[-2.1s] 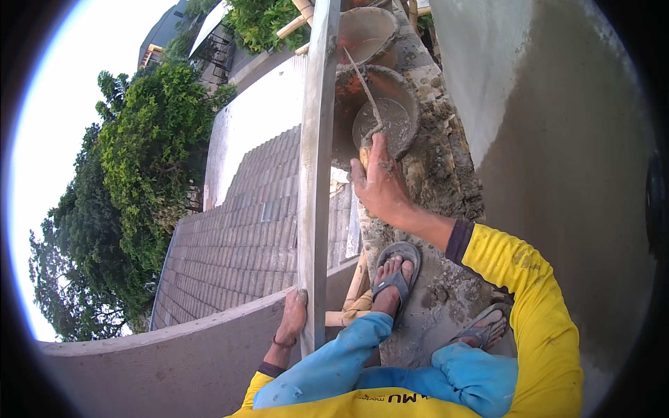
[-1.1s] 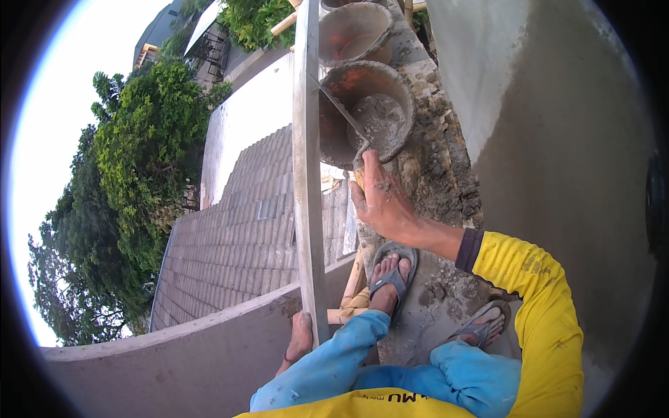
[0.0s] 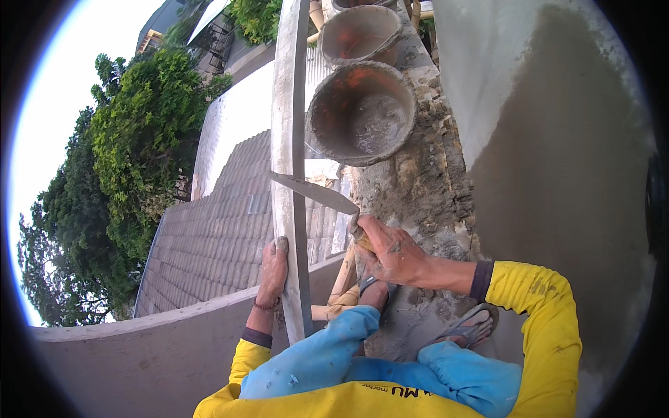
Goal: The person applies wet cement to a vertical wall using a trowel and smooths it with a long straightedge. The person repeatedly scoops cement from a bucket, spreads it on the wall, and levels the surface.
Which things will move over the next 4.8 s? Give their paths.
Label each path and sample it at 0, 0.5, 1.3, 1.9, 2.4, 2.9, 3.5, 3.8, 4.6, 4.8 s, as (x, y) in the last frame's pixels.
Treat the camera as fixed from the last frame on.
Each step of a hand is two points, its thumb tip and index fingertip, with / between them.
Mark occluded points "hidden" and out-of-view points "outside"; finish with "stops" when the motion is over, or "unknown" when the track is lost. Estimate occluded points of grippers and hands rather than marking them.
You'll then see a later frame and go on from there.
pointed steel trowel with wooden handle: (332, 200) (384, 112) (355, 53) (353, 50) (387, 89) (360, 54) (381, 22) (380, 88) (341, 106) (341, 75)
long aluminium straightedge: (287, 152) (303, 145) (326, 132) (326, 127) (329, 126) (327, 128) (325, 132) (305, 135) (321, 135) (321, 139)
left hand: (283, 242)/(287, 245) (306, 215)/(289, 219) (325, 241)/(308, 234) (320, 266)/(302, 260) (320, 279)/(304, 273) (320, 281)/(303, 270) (318, 280)/(303, 274) (299, 224)/(282, 221) (318, 165)/(294, 129) (318, 221)/(295, 181)
right hand: (360, 247)/(361, 225) (409, 174)/(411, 157) (391, 104)/(389, 85) (382, 92)/(383, 77) (404, 144)/(410, 128) (395, 91)/(394, 81) (380, 34)/(385, 17) (398, 134)/(404, 115) (395, 133)/(389, 117) (390, 98)/(382, 82)

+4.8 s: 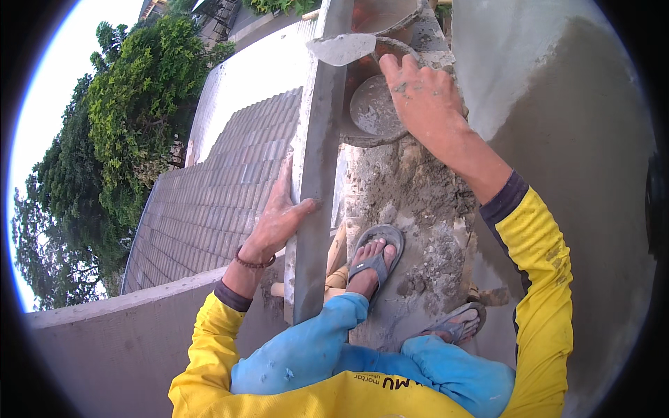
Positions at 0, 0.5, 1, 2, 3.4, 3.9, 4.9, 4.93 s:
pointed steel trowel with wooden handle: (351, 48) (343, 185) (364, 211) (351, 274) (357, 260) (362, 252) (449, 228) (448, 232)
long aluminium straightedge: (322, 115) (315, 124) (320, 123) (312, 113) (295, 86) (304, 87) (317, 79) (317, 78)
left hand: (312, 203)/(290, 158) (298, 249)/(294, 211) (301, 230)/(307, 221) (300, 158)/(311, 164) (282, 116)/(305, 122) (289, 120)/(313, 129) (319, 177)/(313, 172) (317, 176)/(310, 172)
right hand: (403, 79)/(397, 61) (368, 222)/(373, 204) (375, 253)/(377, 228) (372, 294)/(363, 272) (376, 290)/(375, 257) (382, 280)/(383, 259) (434, 271)/(436, 268) (433, 275)/(436, 270)

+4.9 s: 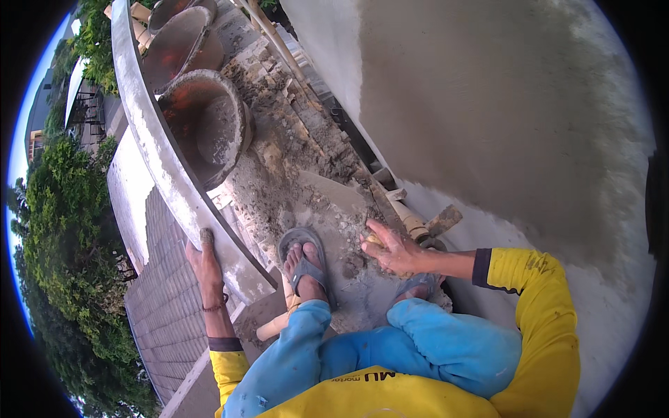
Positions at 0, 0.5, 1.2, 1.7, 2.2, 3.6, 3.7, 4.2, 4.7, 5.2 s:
pointed steel trowel with wooden handle: (347, 199) (327, 217) (582, 324) (581, 312) (571, 321) (591, 127) (577, 93) outside outside outside
long aluminium straightedge: (156, 146) (170, 142) (170, 162) (174, 152) (193, 165) (185, 126) (188, 131) (197, 119) (205, 119) (205, 122)
left hand: (204, 229)/(203, 225) (201, 218)/(201, 214) (194, 212)/(198, 204) (209, 216)/(206, 195) (222, 203)/(221, 193) (233, 193)/(238, 183) (237, 193)/(240, 181) (254, 191)/(256, 182) (263, 197)/(260, 183) (259, 205)/(256, 193)
right hand: (358, 246)/(361, 237) (354, 262)/(353, 237) (546, 318)/(545, 317) (545, 326)/(547, 327) (550, 341)/(552, 344) (530, 145)/(530, 149) (521, 116)/(524, 122) outside outside outside

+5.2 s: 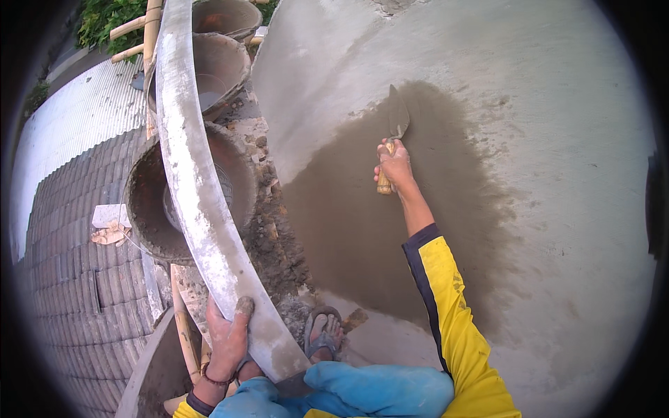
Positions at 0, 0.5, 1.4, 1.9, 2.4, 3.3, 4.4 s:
pointed steel trowel with wooden handle: (397, 120) (365, 135) (326, 166) (340, 159) (351, 152) (349, 293) (373, 319)
long aluminium straightedge: (197, 188) (184, 189) (166, 187) (160, 186) (164, 191) (148, 245) (169, 250)
left hand: (247, 301)/(229, 284) (239, 307)/(217, 290) (229, 316)/(207, 303) (225, 318)/(202, 306) (226, 319)/(201, 305) (193, 322)/(175, 312) (194, 294)/(181, 287)
right hand: (380, 144)/(384, 140) (346, 160)/(356, 157) (317, 180)/(329, 175) (330, 177)/(339, 174) (332, 176)/(341, 173) (355, 311)/(361, 305) (371, 342)/(376, 336)

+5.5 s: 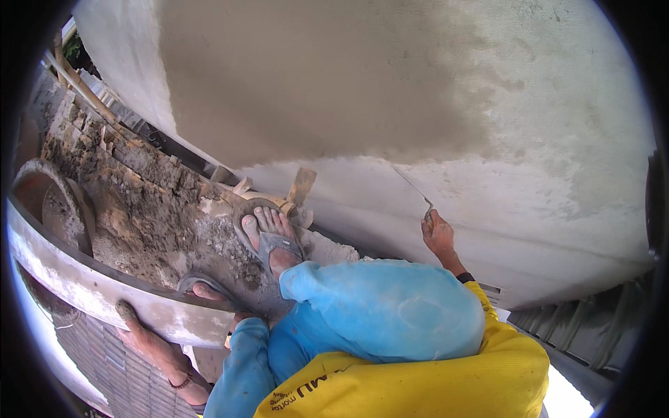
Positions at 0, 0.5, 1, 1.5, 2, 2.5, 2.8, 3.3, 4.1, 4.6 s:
pointed steel trowel with wooden handle: (416, 189) (415, 195) (382, 194) (220, 207) (220, 208) (216, 211) (212, 213) (211, 214) (213, 213) (219, 209)
long aluminium straightedge: (73, 282) (68, 275) (50, 257) (32, 246) (34, 250) (38, 252) (37, 248) (40, 249) (45, 255) (47, 258)
left hand: (116, 303)/(116, 293) (119, 301)/(118, 293) (127, 296)/(123, 286) (126, 293)/(121, 285) (121, 288)/(115, 280) (120, 287)/(113, 284) (121, 286)/(114, 286) (120, 288)/(115, 286) (123, 287)/(118, 283) (126, 289)/(118, 281)
right hand: (425, 218)/(432, 215) (423, 221)/(428, 220) (385, 222)/(392, 217) (255, 231)/(258, 220) (247, 234)/(253, 222) (243, 234)/(250, 223) (243, 238)/(245, 222) (245, 239)/(244, 222) (246, 235)/(250, 222) (246, 234)/(253, 222)

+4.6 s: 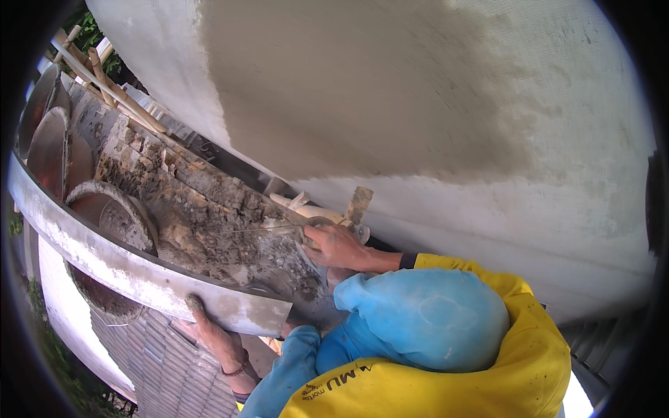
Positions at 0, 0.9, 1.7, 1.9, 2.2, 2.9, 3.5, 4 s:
long aluminium straightedge: (107, 264) (102, 255) (102, 252) (101, 255) (97, 255) (100, 261) (98, 261) (107, 266)
left hand: (189, 295)/(179, 287) (199, 295)/(197, 274) (194, 294)/(197, 272) (192, 297)/(195, 272) (188, 295)/(194, 272) (180, 297)/(188, 275) (179, 299)/(186, 275) (175, 301)/(180, 279)

